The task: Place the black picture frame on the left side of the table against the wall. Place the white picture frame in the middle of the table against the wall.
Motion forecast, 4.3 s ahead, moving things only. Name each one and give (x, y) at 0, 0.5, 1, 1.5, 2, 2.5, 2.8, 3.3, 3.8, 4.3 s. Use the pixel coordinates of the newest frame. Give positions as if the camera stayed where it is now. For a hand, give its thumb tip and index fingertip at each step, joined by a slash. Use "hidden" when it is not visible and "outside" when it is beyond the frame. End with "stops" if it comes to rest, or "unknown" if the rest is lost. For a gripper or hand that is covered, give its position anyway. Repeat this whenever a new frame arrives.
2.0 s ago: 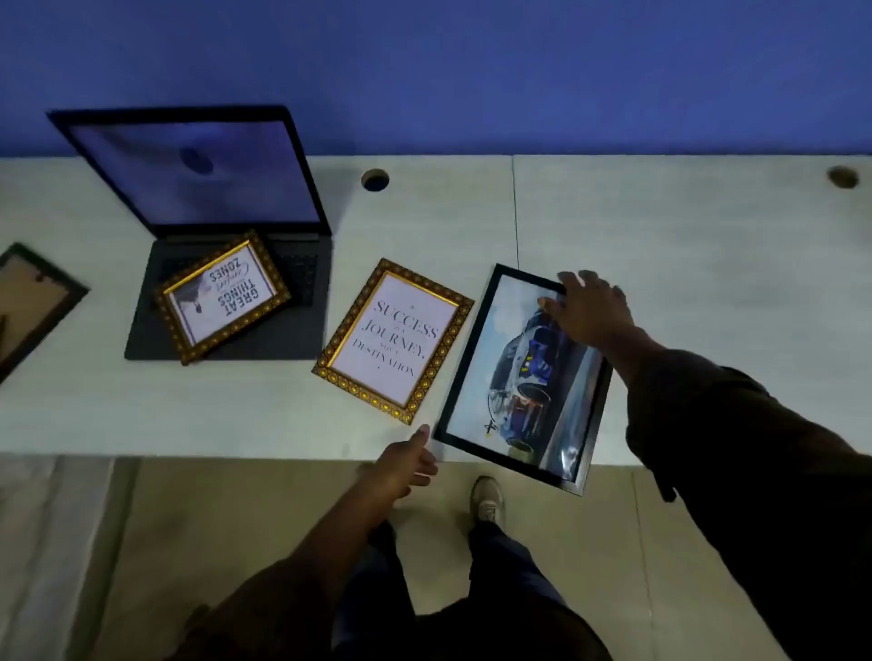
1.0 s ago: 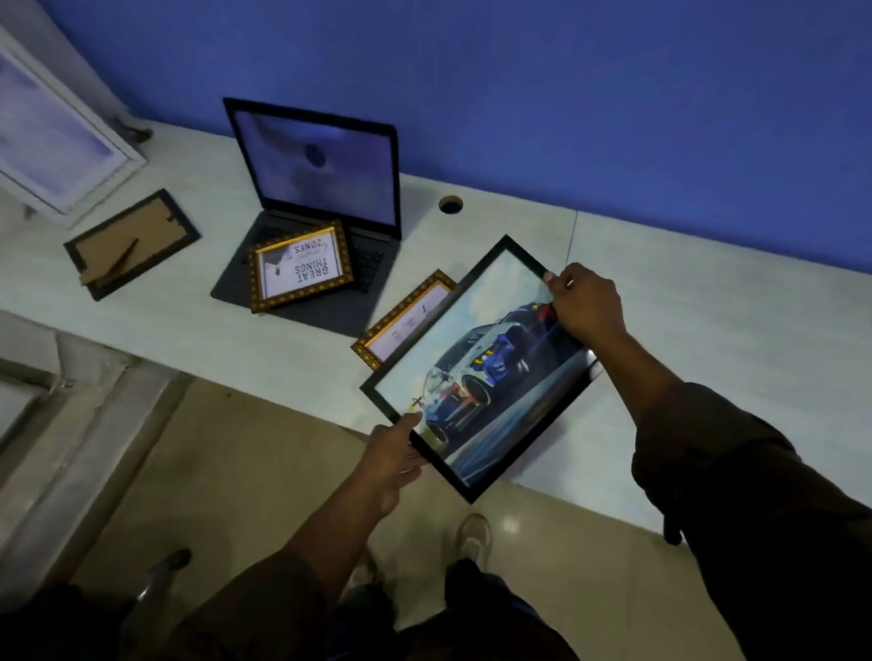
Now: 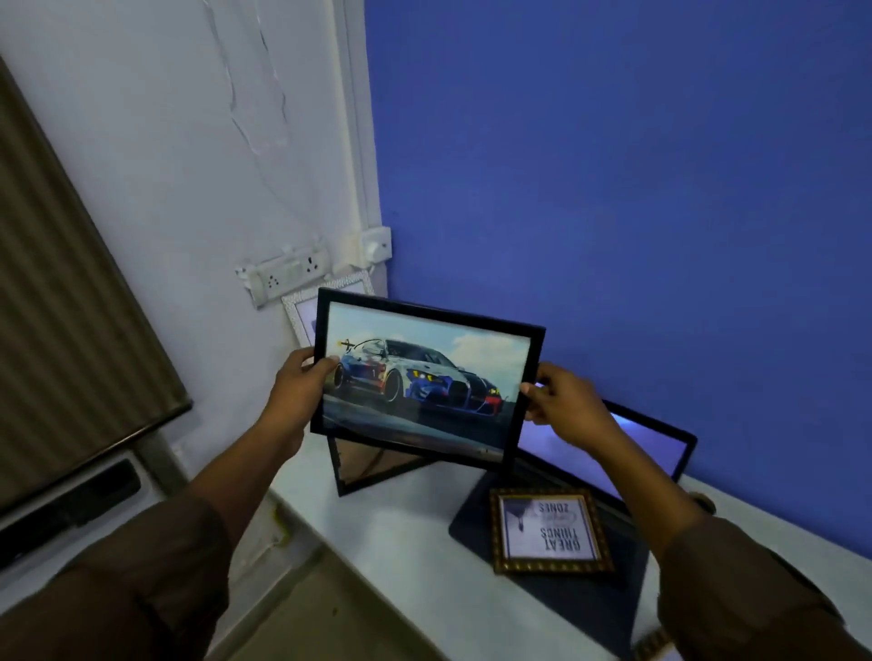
black frame with race car picture: (425, 377) (444, 291) (476, 301) (484, 340) stops
white textured 'Small Steps' frame: (316, 308) (316, 308) (316, 308) (316, 308) (316, 308) (316, 308) (316, 308) (316, 308) (355, 375) (368, 387)
left hand: (333, 356)/(328, 350) (376, 275)/(372, 267) (424, 283)/(423, 281) (441, 325)/(444, 324) (446, 326)/(444, 335) (447, 325)/(435, 330) (423, 336)/(411, 343) (333, 356)/(318, 360) (316, 363)/(316, 360) (317, 358)/(324, 355)
right hand: (522, 387)/(529, 391) (525, 304)/(529, 307) (530, 309)/(542, 311) (520, 346)/(535, 350) (519, 348)/(534, 356) (521, 347)/(540, 361) (491, 338)/(516, 335) (395, 339)/(414, 330) (376, 321)/(381, 313) (393, 324)/(390, 324)

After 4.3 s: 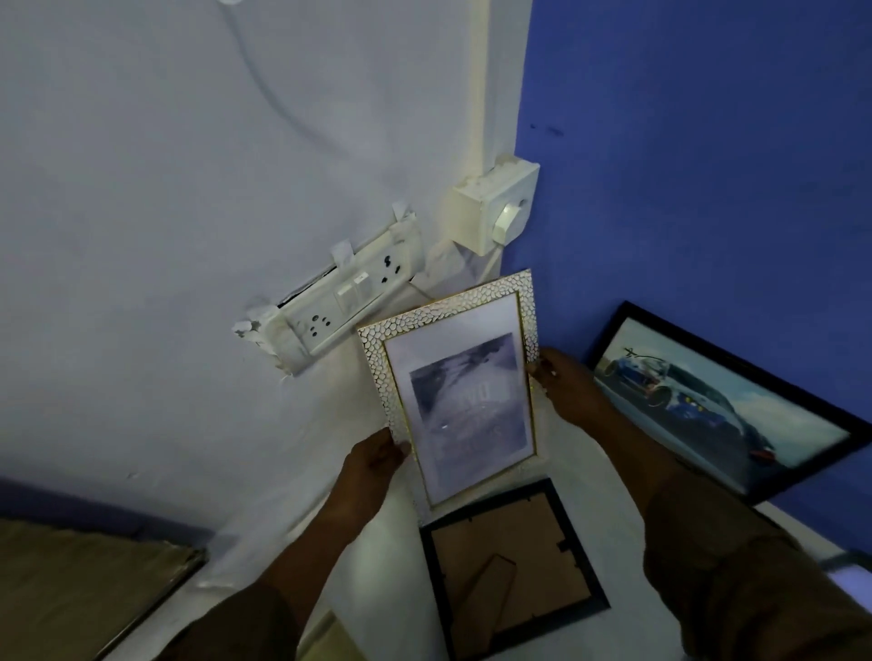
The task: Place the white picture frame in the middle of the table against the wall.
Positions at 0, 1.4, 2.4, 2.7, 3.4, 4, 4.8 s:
white textured 'Small Steps' frame: (458, 398) hidden hidden hidden outside outside outside
left hand: (404, 446)/(414, 430) outside unknown

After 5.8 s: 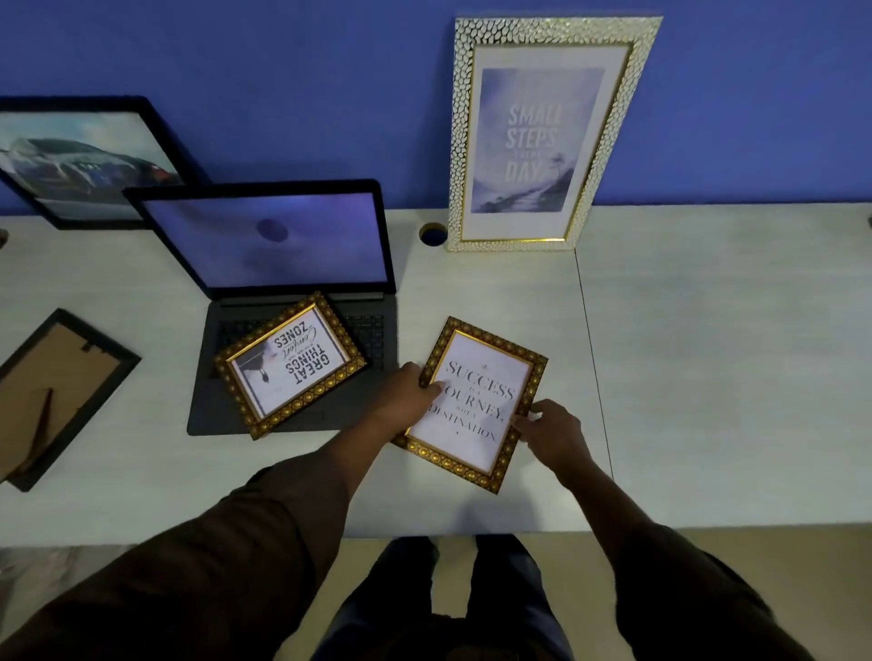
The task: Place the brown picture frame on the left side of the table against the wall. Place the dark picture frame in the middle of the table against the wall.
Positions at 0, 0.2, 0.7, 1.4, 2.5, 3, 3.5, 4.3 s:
brown-gold 'Success' frame: (470, 403) (472, 412) (447, 402) (19, 430) outside outside outside outside
dark 'Stay Focused' frame: (52, 398) (52, 398) (52, 398) (52, 398) (52, 398) (52, 398) (52, 398) (31, 395)
left hand: (445, 380)/(432, 381) (432, 383)/(424, 380) (379, 415)/(385, 408) outside outside outside outside outside
right hand: (513, 419)/(524, 422) (515, 417)/(520, 423) (510, 409)/(506, 419) (43, 398)/(48, 410) outside outside outside/(6, 279) (8, 334)/(26, 348)

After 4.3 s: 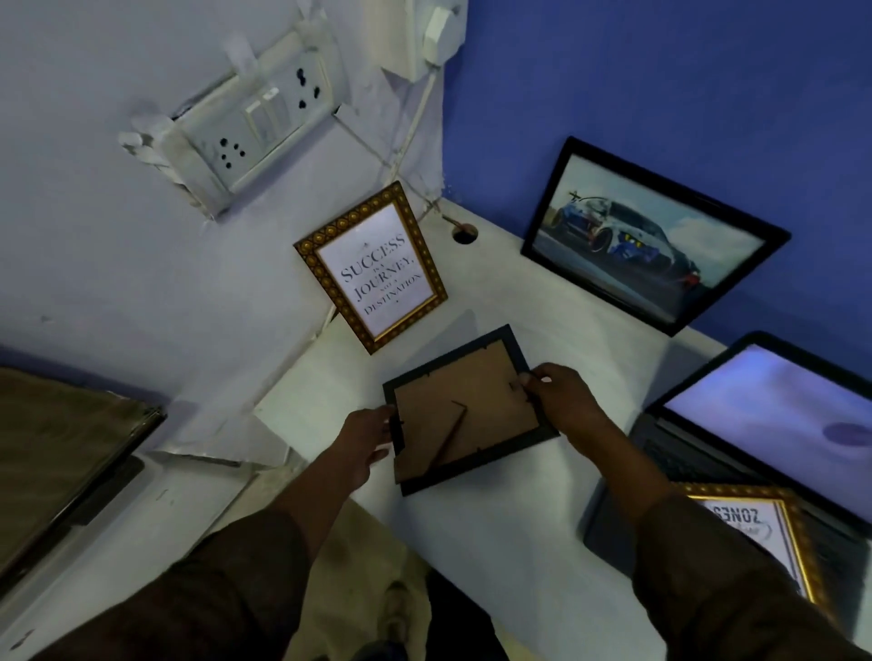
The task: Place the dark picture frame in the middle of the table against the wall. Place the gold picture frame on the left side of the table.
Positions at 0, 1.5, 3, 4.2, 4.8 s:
dark 'Stay Focused' frame: (466, 408) outside outside outside outside
left hand: (391, 409)/(399, 413) outside outside outside outside/(769, 655)
right hand: (522, 371)/(519, 386) outside outside outside outside

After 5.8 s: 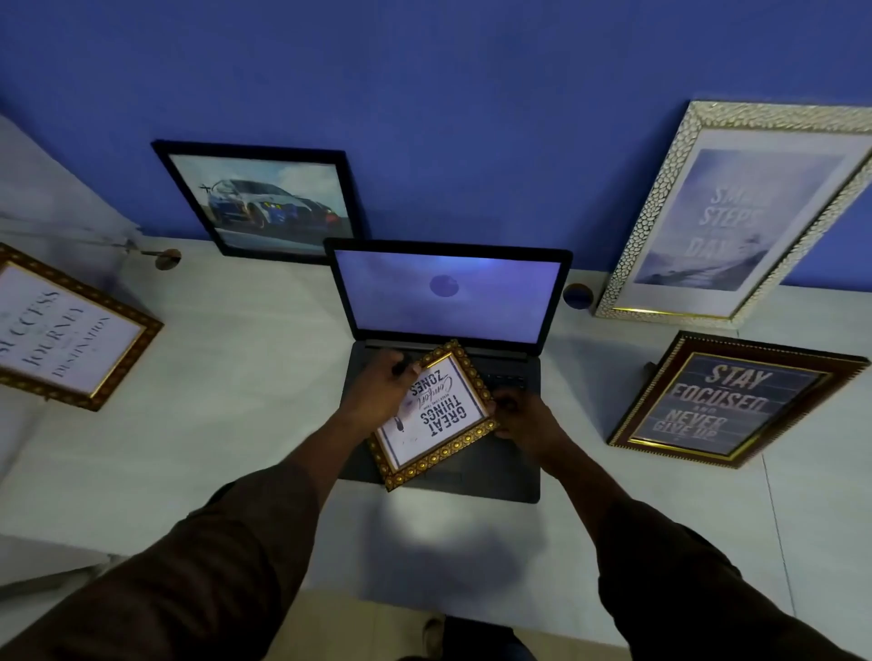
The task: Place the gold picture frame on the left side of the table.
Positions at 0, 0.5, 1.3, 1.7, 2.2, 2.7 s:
small gold 'Great Things' frame: (429, 413) (398, 434) (187, 424) (138, 439) (153, 387) (196, 384)
left hand: (422, 362)/(411, 364) (372, 362)/(374, 345) outside/(44, 479) outside/(17, 465) outside/(55, 392) (38, 374)/(127, 372)
right hand: (486, 406)/(487, 406) (418, 369)/(413, 377) (200, 382)/(190, 406) (102, 376)/(109, 402) (121, 304)/(123, 333) (172, 298)/(159, 331)

